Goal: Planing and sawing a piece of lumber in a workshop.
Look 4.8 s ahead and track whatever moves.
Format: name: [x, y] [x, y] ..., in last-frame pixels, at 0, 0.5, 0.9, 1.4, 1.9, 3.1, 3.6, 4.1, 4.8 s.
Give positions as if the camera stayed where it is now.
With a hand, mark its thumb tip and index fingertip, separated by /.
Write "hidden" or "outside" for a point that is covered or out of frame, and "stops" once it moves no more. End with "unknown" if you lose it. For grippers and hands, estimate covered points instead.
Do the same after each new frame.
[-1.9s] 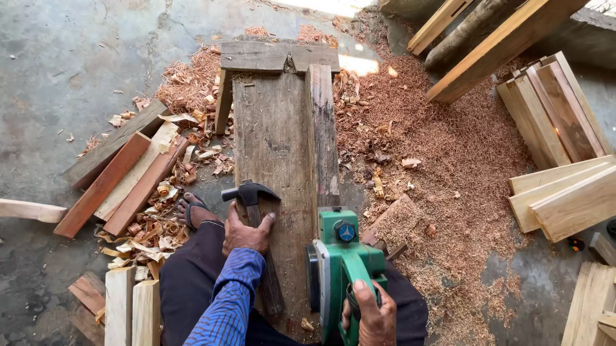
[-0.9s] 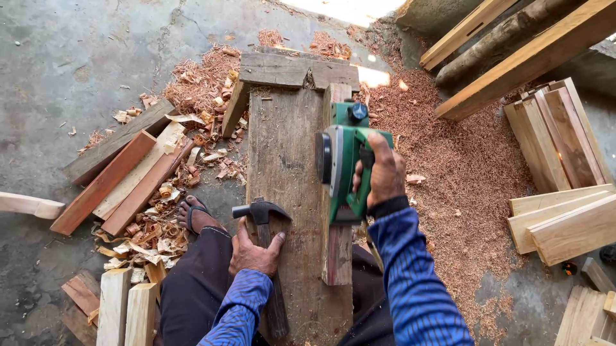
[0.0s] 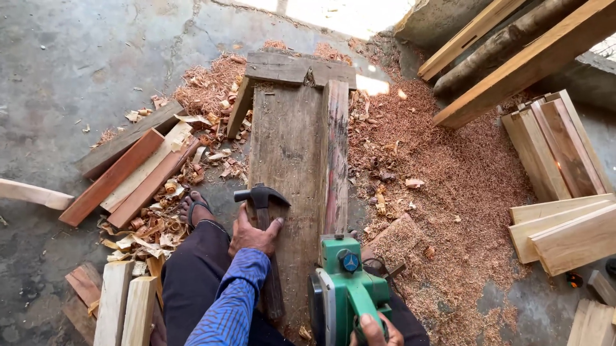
green electric planer: [348, 293] [350, 243] [348, 185] [344, 101] [353, 124] [340, 88] [353, 172] [351, 225] [342, 109]
right hand: [367, 317]/[358, 319] [367, 244]/[359, 256] [367, 168]/[358, 187] [363, 67]/[357, 92] [373, 99]/[367, 121] [359, 54]/[354, 78] [375, 158]/[369, 180] [371, 218]/[367, 233] [359, 79]/[354, 104]

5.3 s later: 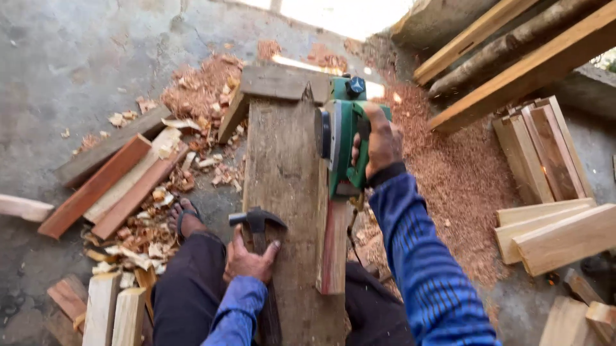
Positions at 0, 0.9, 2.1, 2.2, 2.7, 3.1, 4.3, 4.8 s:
green electric planer: [350, 137] [350, 329] [349, 267] [348, 252] [347, 189] [344, 124] [344, 335] [347, 306]
right hand: [369, 104]/[364, 128] outside [371, 269]/[361, 280] [370, 252]/[361, 263] [371, 171]/[359, 190] [368, 88]/[362, 112] outside [369, 312]/[359, 318]

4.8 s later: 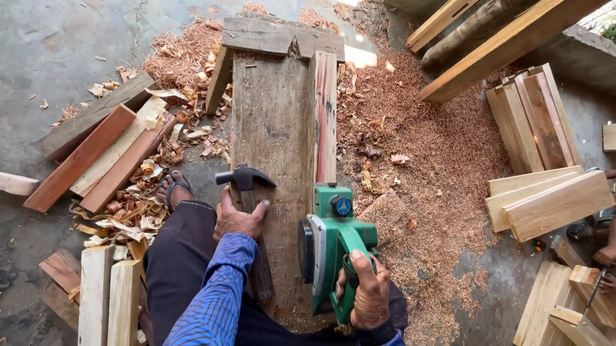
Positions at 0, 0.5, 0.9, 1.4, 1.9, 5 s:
green electric planer: [336, 250] [338, 188] [338, 135] [335, 71] [347, 36] [470, 318]
red-streaked piece of lumber: [323, 130] [323, 130] [323, 130] [323, 130] [323, 130] [345, 163]
left hand: [267, 204]/[225, 186] [269, 202]/[227, 185] [271, 201]/[230, 185] [276, 199]/[234, 183] [275, 196]/[234, 179] [347, 233]/[298, 198]
right hand: [358, 253]/[349, 262] [360, 180]/[353, 196] [360, 113]/[351, 134] [360, 34]/[352, 62] outside/[366, 15] [514, 334]/[478, 321]

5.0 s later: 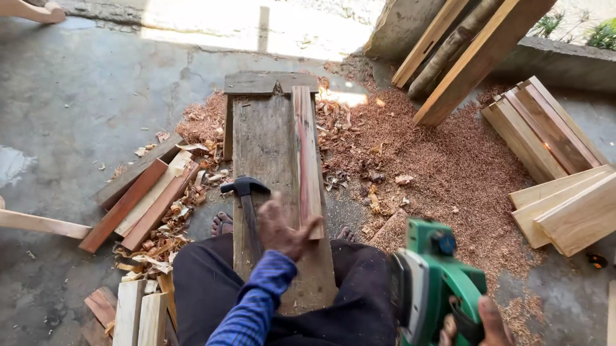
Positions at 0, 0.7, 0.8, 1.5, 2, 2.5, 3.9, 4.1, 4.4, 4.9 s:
green electric planer: [438, 286] [317, 255] [317, 253] [306, 192] [309, 193] [317, 251] [311, 223] [317, 250] [312, 230] [303, 184]
red-streaked piece of lumber: [307, 161] [301, 145] stops
left hand: [314, 219]/[271, 194] [219, 198]/[226, 208] [218, 199]/[227, 207] [222, 196]/[232, 211] [223, 196]/[231, 208] [223, 197]/[229, 208] stops
right hand: [477, 291]/[450, 292] [333, 252]/[330, 264] [332, 256]/[329, 267] [322, 184]/[321, 198] [328, 183]/[325, 198] [333, 254]/[330, 263] [331, 219]/[328, 233] [334, 260]/[330, 268] [328, 233]/[324, 247] [319, 177]/[318, 192]

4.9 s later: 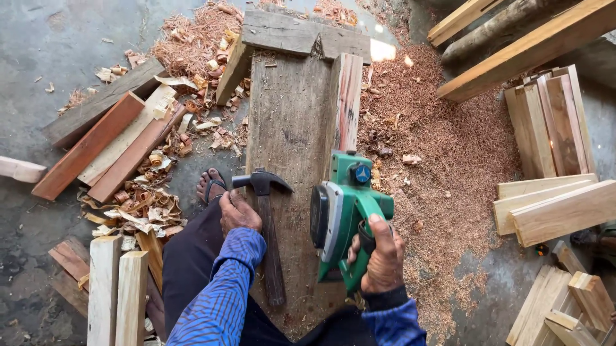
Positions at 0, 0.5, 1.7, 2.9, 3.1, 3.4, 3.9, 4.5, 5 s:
green electric planer: [350, 217] [354, 159] [598, 324] [379, 198] [365, 202] [366, 205] [388, 188] [378, 192] [378, 192]
red-streaked piece of lumber: [346, 111] [346, 111] [346, 111] [346, 111] [346, 111] [346, 111] [346, 111] [343, 170] [347, 153]
left hand: [233, 189]/[228, 194] [237, 190]/[231, 193] [217, 176]/[216, 182] unknown
right hand: [376, 217]/[367, 229] [382, 140]/[370, 159] outside [391, 208]/[388, 194] [381, 208]/[378, 195] [381, 211]/[380, 197] [390, 180]/[402, 173] [311, 242]/[335, 219] [369, 292]/[367, 248]

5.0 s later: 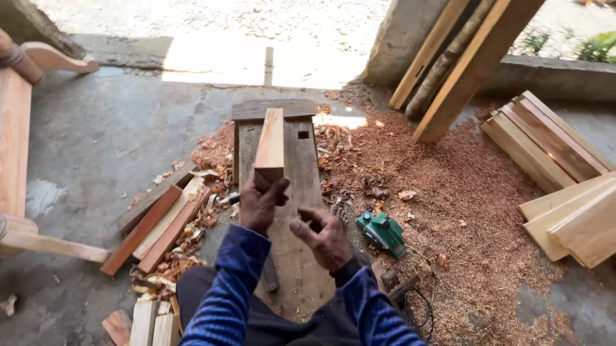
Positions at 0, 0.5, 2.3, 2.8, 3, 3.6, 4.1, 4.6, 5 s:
red-streaked piece of lumber: [270, 146] [269, 142] [282, 162] [282, 162] [282, 162] [286, 160] [278, 149] stops
long wooden hand plane: [393, 288] [393, 288] hidden hidden hidden [314, 174] [301, 236] [276, 103] [282, 133]
left hand: [285, 180]/[275, 167] [285, 169]/[275, 166] [287, 220]/[284, 218] [270, 239]/[244, 228] [295, 241]/[258, 224] [292, 210]/[286, 197] [299, 280]/[283, 244] [285, 125]/[262, 100] [285, 155]/[268, 130]
right hand: [294, 223]/[301, 207] [316, 254]/[317, 248] unknown

